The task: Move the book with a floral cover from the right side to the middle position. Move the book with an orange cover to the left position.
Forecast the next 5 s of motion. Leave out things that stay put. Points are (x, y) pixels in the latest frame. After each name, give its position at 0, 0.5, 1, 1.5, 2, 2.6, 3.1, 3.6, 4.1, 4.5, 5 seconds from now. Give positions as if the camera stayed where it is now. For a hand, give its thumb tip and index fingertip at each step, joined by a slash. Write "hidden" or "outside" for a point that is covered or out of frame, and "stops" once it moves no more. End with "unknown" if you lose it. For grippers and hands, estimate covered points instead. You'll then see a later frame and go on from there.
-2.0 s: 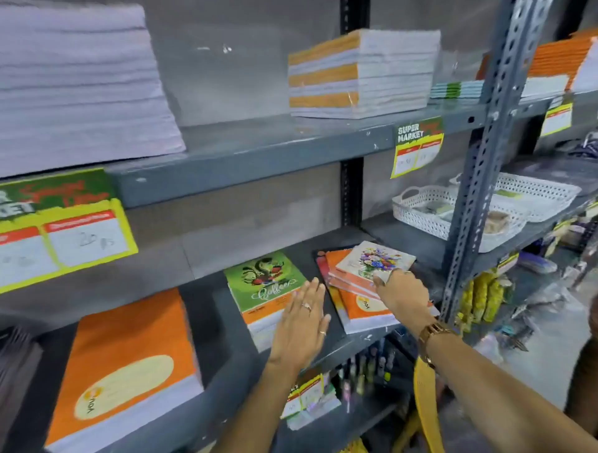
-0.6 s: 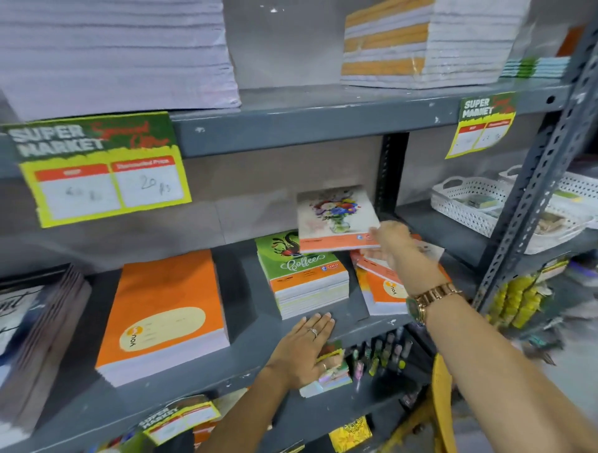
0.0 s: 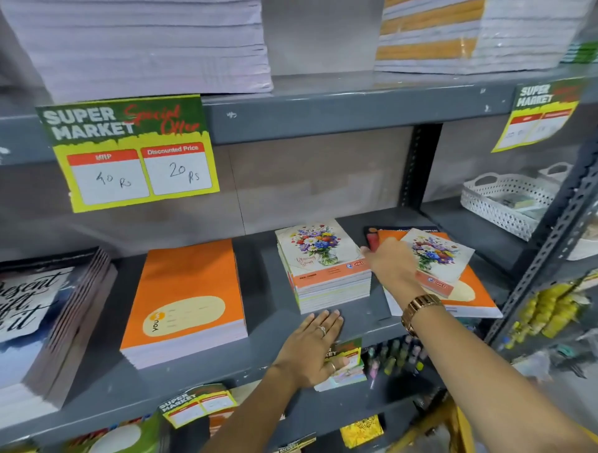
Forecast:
floral cover notebook: (435, 259) (439, 252) (440, 244) (370, 205) (329, 249) stops
orange cover notebook: (453, 283) (453, 283) (453, 283) (453, 283) (453, 283) (454, 260) (455, 255) (437, 217) (243, 243) (170, 284) (184, 289)
left hand: (347, 354)/(344, 312) (382, 341)/(377, 302) (384, 345)/(377, 302) (359, 353)/(353, 311) (351, 348)/(344, 312) (411, 305)/(396, 282) (413, 292)/(401, 277) (375, 257)/(382, 251) (208, 279)/(212, 273) (126, 324)/(137, 323) (152, 314)/(155, 304)
right hand: (364, 246)/(381, 253) (429, 274)/(445, 284) (438, 266)/(442, 269) (406, 220)/(402, 213) (373, 246)/(387, 246) (448, 294)/(473, 298) (481, 275)/(477, 276) (475, 234)/(479, 235) (297, 251)/(297, 250) (217, 294)/(231, 295) (247, 278)/(265, 262)

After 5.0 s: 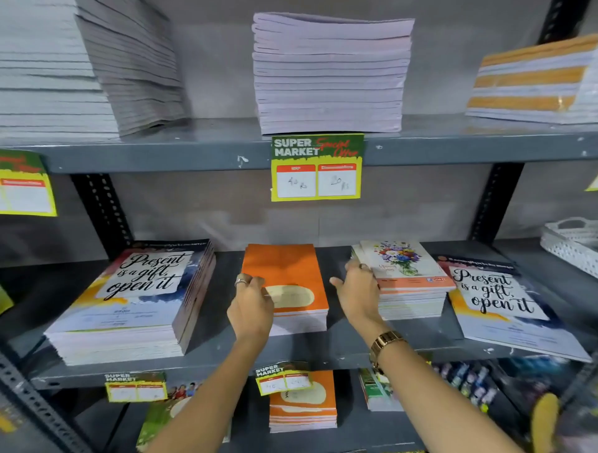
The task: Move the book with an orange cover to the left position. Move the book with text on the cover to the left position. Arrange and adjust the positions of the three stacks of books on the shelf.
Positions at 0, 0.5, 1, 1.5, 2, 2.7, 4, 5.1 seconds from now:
"Present is a gift" text cover notebook: (505, 304) (505, 304) (501, 297) (520, 284) (448, 226) (208, 236) (136, 280) (143, 280)
left hand: (260, 292)/(261, 285) (407, 295)/(410, 288) (478, 322)/(469, 322) (485, 311)/(497, 303) (407, 269)/(412, 256) (144, 283)/(152, 281) (98, 322)/(101, 299) (100, 326)/(104, 300)
right hand: (333, 277)/(349, 266) (490, 292)/(498, 288) (550, 337)/(567, 352) (595, 324)/(591, 323) (515, 270)/(511, 265) (257, 263)/(266, 259) (140, 318)/(158, 291) (143, 323)/(158, 295)

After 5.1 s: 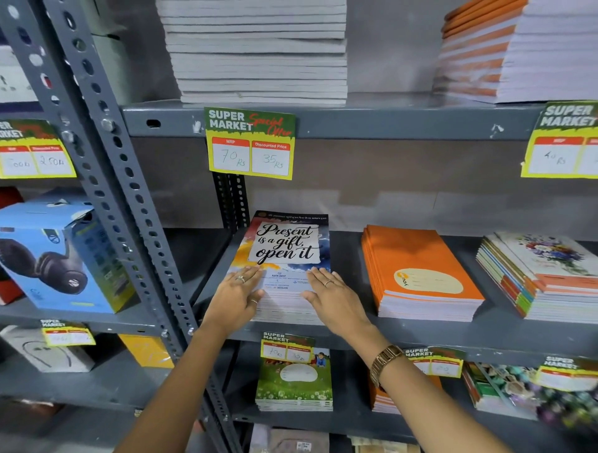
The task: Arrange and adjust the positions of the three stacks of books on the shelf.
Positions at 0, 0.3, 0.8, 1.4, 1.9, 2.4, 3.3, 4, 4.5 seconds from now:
left hand: (264, 288)/(262, 265) (304, 286)/(288, 263) (391, 290)/(384, 261) (404, 294)/(397, 270) (400, 296)/(395, 270) (435, 298)/(420, 265) (559, 291)/(547, 261) (534, 293)/(538, 265) (532, 288)/(532, 269)
right hand: (303, 291)/(309, 266) (367, 286)/(370, 265) (444, 299)/(446, 275) (443, 299)/(439, 274) (445, 299)/(439, 272) (500, 297)/(509, 270) outside outside/(597, 271) outside/(595, 277)

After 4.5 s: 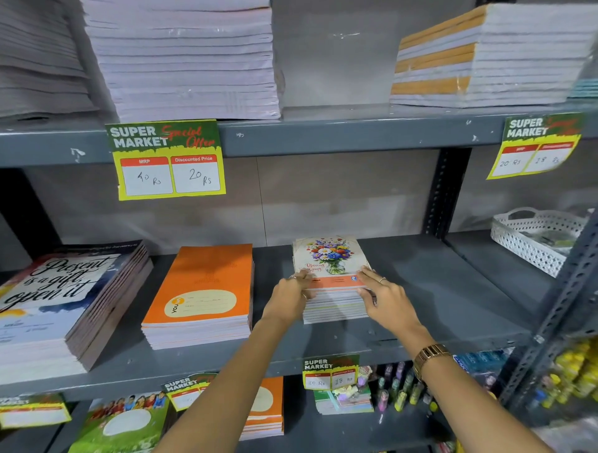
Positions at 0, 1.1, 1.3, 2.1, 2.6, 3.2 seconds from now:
left hand: (304, 292)/(310, 273) (306, 294)/(304, 276) (302, 296)/(305, 276) (300, 298)/(304, 278) (324, 288)/(314, 262) (321, 287)/(314, 262)

